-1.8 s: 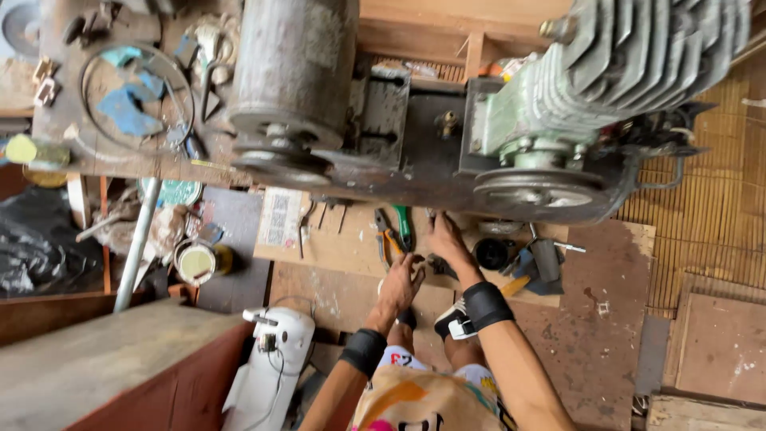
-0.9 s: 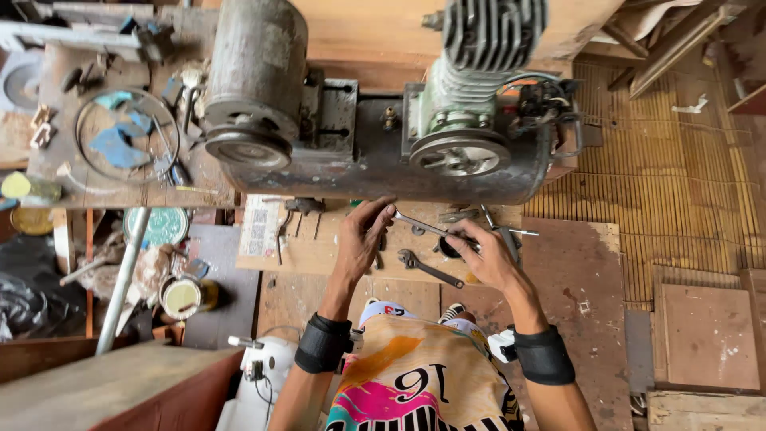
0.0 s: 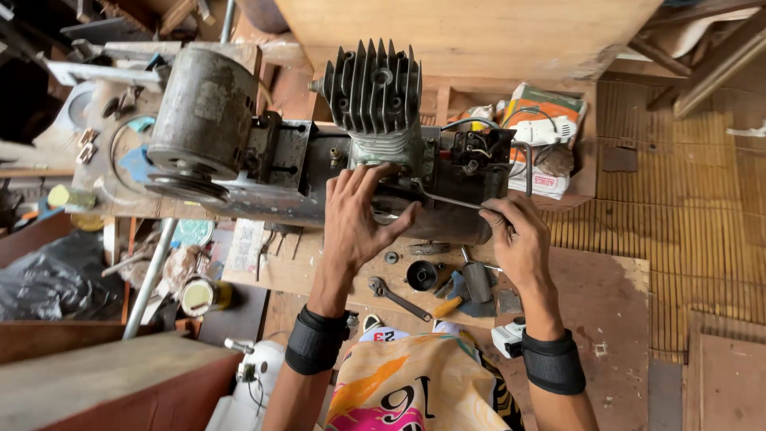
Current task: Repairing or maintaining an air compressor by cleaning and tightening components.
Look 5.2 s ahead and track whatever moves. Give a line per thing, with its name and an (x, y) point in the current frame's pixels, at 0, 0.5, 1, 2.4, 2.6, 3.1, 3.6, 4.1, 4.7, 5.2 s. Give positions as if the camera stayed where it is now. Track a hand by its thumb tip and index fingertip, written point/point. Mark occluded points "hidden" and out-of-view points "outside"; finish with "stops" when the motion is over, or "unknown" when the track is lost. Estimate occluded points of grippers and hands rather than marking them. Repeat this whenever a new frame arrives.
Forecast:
silver offset ring wrench: (461, 202) (444, 201) (440, 206) (410, 165) (372, 168) (471, 172) (465, 192) (460, 204) (448, 177) (318, 167)
spoked metal compressor pulley: (385, 200) (373, 200) (374, 197) (372, 202) (365, 203) (372, 204) (373, 202) (375, 200) (375, 201) (372, 205)
left hand: (416, 208)/(392, 165) (407, 196)/(387, 174) (413, 195)/(393, 170) (407, 186)/(392, 177) (391, 191)/(378, 192) (389, 184)/(389, 164) (403, 186)/(386, 175) (416, 189)/(390, 166) (409, 194)/(396, 164) (363, 166)/(366, 179)
right hand: (485, 211)/(489, 203) (461, 206)/(463, 200) (460, 212)/(459, 207) (415, 163)/(410, 142) (382, 172)/(378, 153) (491, 168)/(487, 158) (490, 193)/(491, 188) (488, 212)/(489, 202) (461, 177)/(466, 161) (417, 154)/(406, 143)

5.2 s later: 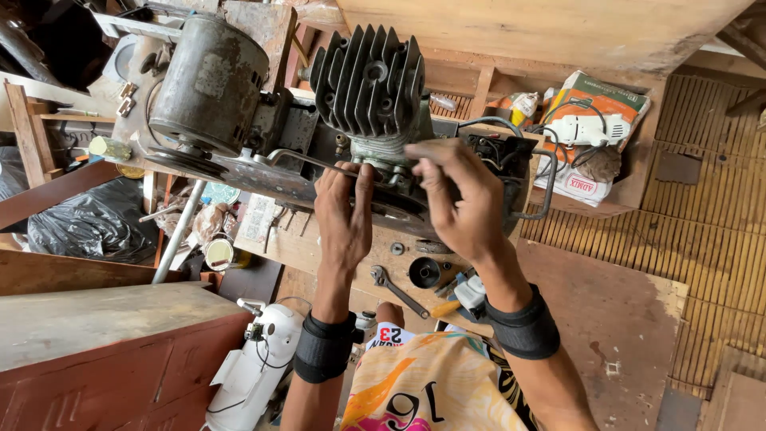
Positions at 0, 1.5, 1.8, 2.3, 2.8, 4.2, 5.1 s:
silver offset ring wrench: (318, 163) (472, 224) (455, 212) (450, 207) (451, 208) (430, 188) (489, 216)
spoked metal compressor pulley: (377, 205) (380, 201) (388, 201) (388, 200) (391, 194) (388, 197) (389, 203)
left hand: (366, 166)/(371, 179) (463, 232)/(468, 210) (410, 196)/(395, 160) (415, 198)/(405, 159) (418, 199)/(405, 168) (425, 204)/(398, 170) (419, 179)/(394, 178)
right hand: (422, 164)/(410, 150) (501, 245)/(495, 220) (486, 231)/(478, 213) (475, 224)/(467, 207) (471, 220)/(468, 209) (428, 190)/(423, 169) (471, 204)/(470, 185)

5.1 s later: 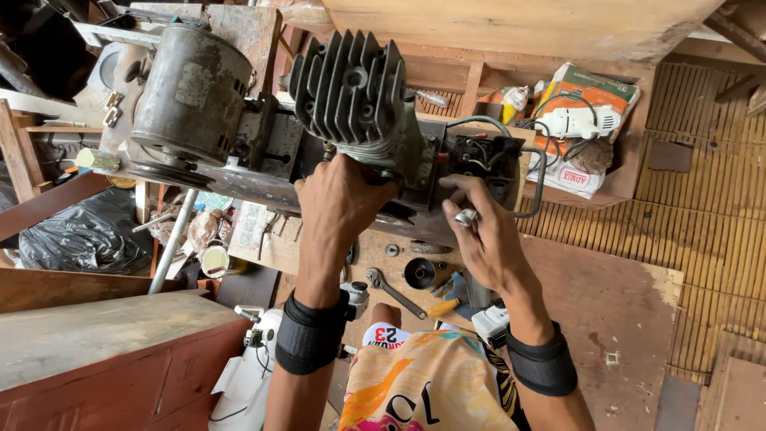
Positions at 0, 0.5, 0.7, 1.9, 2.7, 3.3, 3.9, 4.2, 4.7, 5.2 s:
silver offset ring wrench: (464, 217) (491, 235) (495, 237) (464, 207) (438, 220) (443, 222) (439, 215) (420, 226) (438, 216) (428, 212)
dark adjustable wrench: (395, 293) (395, 293) (395, 293) (395, 293) (395, 293) (395, 293) (395, 293) (395, 293) (410, 297) (410, 291)
spoked metal compressor pulley: (365, 208) (359, 201) (353, 189) (372, 200) (356, 215) (362, 215) (364, 216) (361, 227) (360, 218) (360, 218)
left hand: (394, 183)/(370, 182) (388, 179)/(365, 184) (384, 173)/(356, 173) (395, 187)/(377, 182) (383, 190)/(369, 187) (398, 200)/(367, 190) (378, 189)/(370, 189) (359, 201)/(358, 190) (385, 278)/(372, 278) (397, 276)/(376, 275)
right hand: (446, 205)/(444, 186) (497, 227)/(489, 221) (531, 229)/(525, 221) (485, 221)/(483, 209) (445, 226)/(441, 218) (446, 227)/(443, 216) (424, 216)/(414, 208) (419, 217)/(405, 213) (464, 215)/(464, 207) (485, 213)/(480, 201)

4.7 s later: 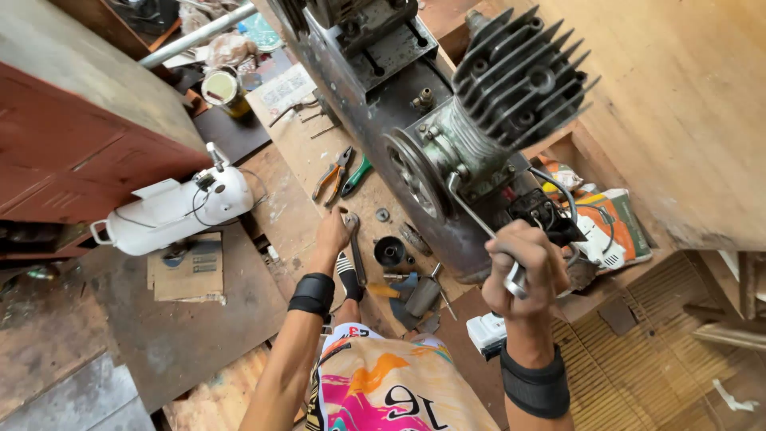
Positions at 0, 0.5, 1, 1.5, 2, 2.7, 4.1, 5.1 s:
silver offset ring wrench: (482, 225) (423, 146) (340, 201) (338, 174) (358, 181) (307, 219) stops
dark adjustable wrench: (357, 251) (360, 248) (346, 232) (317, 218) (315, 212) (391, 235) (451, 184) (454, 174)
spoked metal compressor pulley: (413, 175) (413, 175) (413, 175) (413, 175) (413, 175) (413, 175) (397, 167) (396, 160)
left hand: (353, 219)/(343, 210) (361, 228)/(348, 210) (348, 219)/(345, 214) (313, 197)/(314, 197) (308, 192)/(310, 191) (370, 231)/(376, 222) (432, 202)/(424, 138) (431, 201)/(434, 134)
right hand: (497, 244)/(501, 237) (518, 259)/(515, 246) (408, 310)/(406, 286) (346, 225)/(350, 213) (365, 219)/(365, 207) (376, 240)/(383, 229) (448, 197)/(460, 202) (451, 190)/(465, 183)

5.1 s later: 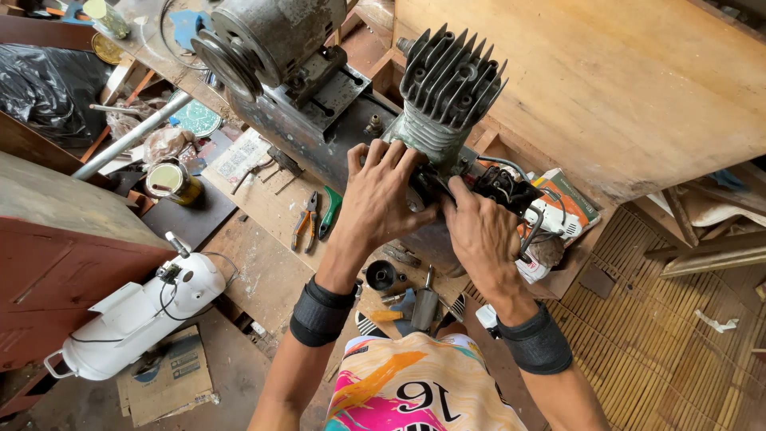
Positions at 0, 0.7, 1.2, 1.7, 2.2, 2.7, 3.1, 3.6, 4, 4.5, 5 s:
dark adjustable wrench: (440, 187) (451, 192) (444, 173) (364, 124) (478, 219) (470, 210) (439, 204) (440, 201) (458, 179) (419, 112) (493, 176)
spoked metal compressor pulley: (393, 189) (395, 185) (396, 185) (392, 185) (400, 183) (398, 172) (386, 176) (385, 181) (391, 178) stops
left hand: (434, 215)/(417, 156) (441, 202)/(420, 158) (445, 201)/(441, 165) (374, 128)/(369, 127) (431, 185)/(449, 174) (456, 216)/(474, 184) (427, 196)/(409, 151) (427, 200)/(415, 165) (453, 199)/(454, 174) (436, 148)/(415, 122) (457, 185)/(472, 163)
right hand: (445, 201)/(455, 190) (458, 200)/(464, 190) (455, 178)/(458, 171) (481, 142)/(499, 119) (502, 190)/(500, 159) (471, 224)/(475, 210) (453, 227)/(460, 218) (453, 222)/(460, 210) (458, 190)/(474, 178) (475, 170)/(490, 142) (533, 176)/(525, 145)

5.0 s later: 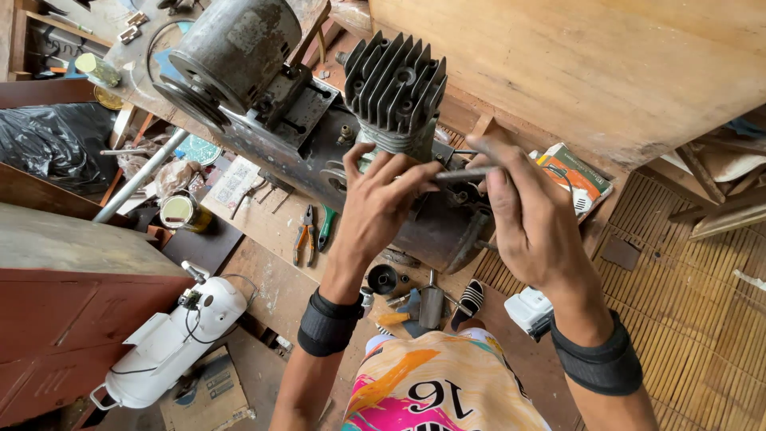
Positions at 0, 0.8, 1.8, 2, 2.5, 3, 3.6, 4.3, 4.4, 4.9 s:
dark adjustable wrench: (457, 175) (434, 212) (428, 195) (420, 181) (435, 208) (448, 215) (427, 213) (410, 187) (408, 183) (411, 177)
left hand: (429, 187)/(439, 163) (405, 200)/(383, 165) (410, 201)/(389, 163) (414, 200)/(390, 159) (413, 218)/(400, 162) (431, 233)/(429, 203) (389, 203)/(379, 176) (407, 203)/(374, 176) (404, 200)/(375, 176) (400, 211)/(381, 160)
right hand: (488, 173)/(478, 142) (458, 232)/(458, 225) (448, 214)/(452, 201) (445, 192)/(446, 179) (465, 221)/(469, 213) (444, 236)/(438, 225) (430, 223)/(441, 218) (417, 201)/(425, 196) (417, 196)/(425, 188) (411, 191)/(428, 187)

